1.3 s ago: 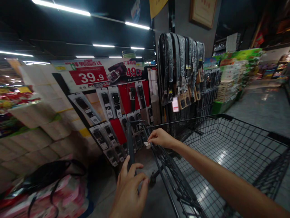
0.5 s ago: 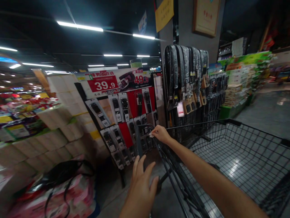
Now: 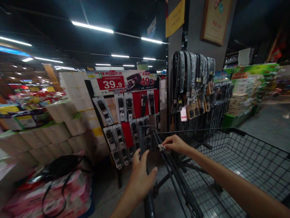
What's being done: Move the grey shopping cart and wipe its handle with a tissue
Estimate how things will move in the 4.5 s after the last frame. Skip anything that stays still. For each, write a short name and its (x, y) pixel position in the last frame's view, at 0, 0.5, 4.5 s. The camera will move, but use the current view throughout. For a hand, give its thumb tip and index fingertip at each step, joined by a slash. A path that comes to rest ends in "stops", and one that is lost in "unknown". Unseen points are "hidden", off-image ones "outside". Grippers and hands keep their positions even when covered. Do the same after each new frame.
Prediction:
grey wire shopping cart: (215, 173) (201, 162) (198, 156)
white tissue: (161, 147) (156, 137) (153, 124)
left hand: (153, 168)/(149, 152) (146, 163)/(151, 151) (150, 134)/(150, 133)
right hand: (162, 148)/(160, 149) (158, 136)/(155, 136) (155, 125)/(154, 129)

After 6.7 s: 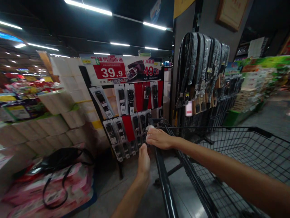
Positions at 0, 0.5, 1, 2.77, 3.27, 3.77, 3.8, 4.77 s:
grey wire shopping cart: (221, 168) (221, 167) (234, 177) (255, 183) (247, 174) (241, 169) stops
white tissue: (150, 128) (150, 118) (154, 139) outside (190, 167) (200, 157) (200, 156) (170, 125)
left hand: (145, 143)/(149, 144) (163, 146)/(163, 153) (168, 150)/(169, 151) (172, 154)/(163, 152) (178, 169)/(166, 161) stops
right hand: (147, 142)/(147, 146) (148, 130)/(151, 119) (152, 132)/(152, 133) (252, 201)/outside (209, 197)/(192, 168) (213, 183)/(194, 158) (213, 180)/(193, 156) (173, 127)/(166, 125)

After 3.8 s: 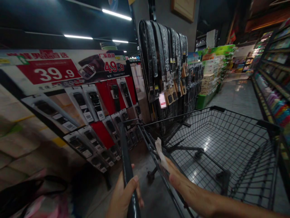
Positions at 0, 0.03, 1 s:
white tissue: (160, 153) (160, 152) (139, 124)
right hand: (169, 177)/(157, 154) (168, 175)/(156, 153) (140, 126)/(136, 125)

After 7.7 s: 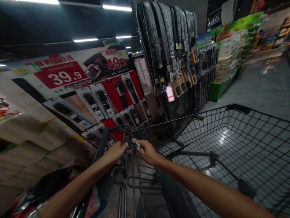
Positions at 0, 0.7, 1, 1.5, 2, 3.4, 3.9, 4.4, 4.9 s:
white tissue: (137, 144) (149, 149) (142, 145) (126, 137) (143, 145) (129, 128) (143, 129) (167, 123) (185, 122)
right hand: (140, 150)/(132, 143) (152, 152)/(150, 154) (145, 149)/(142, 151) (130, 139)/(124, 141) (147, 150)/(143, 151) (132, 128)/(130, 131) (144, 130)/(144, 132) (168, 122)/(166, 124) (187, 121)/(184, 121)

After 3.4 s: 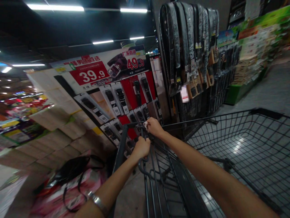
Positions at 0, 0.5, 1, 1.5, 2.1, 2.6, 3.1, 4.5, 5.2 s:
white tissue: (146, 125) (159, 127) (182, 123) (203, 123) (163, 123) (171, 136) (153, 127) (160, 127) (164, 135)
left hand: (147, 138)/(145, 141) (147, 137)/(145, 141) (147, 137)/(147, 141) (147, 137)/(147, 141) (147, 137)/(147, 142) (147, 136)/(145, 140) (152, 129)/(150, 121) (154, 135)/(152, 130) (155, 136)/(153, 130)
right hand: (148, 125)/(146, 127) (160, 127)/(159, 129) (184, 122)/(182, 124) (205, 122)/(201, 122) (164, 128)/(161, 127) (174, 140)/(171, 141) (154, 132)/(152, 131) (162, 129)/(161, 130) (167, 138)/(165, 140)

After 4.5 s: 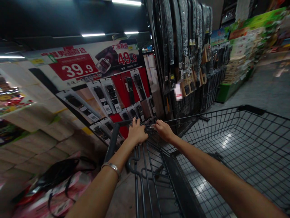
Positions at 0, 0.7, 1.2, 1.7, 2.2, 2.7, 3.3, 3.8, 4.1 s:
white tissue: (153, 126) (157, 134) (164, 138) (170, 140) (160, 130) (160, 124) (170, 132) (180, 139) (179, 136)
right hand: (155, 127)/(154, 129) (160, 137)/(158, 138) (169, 142)/(166, 143) (170, 138)/(173, 137) (163, 130)/(164, 127) (163, 125)/(163, 124) (172, 133)/(174, 132) (182, 139)/(184, 138) (180, 135)/(183, 133)

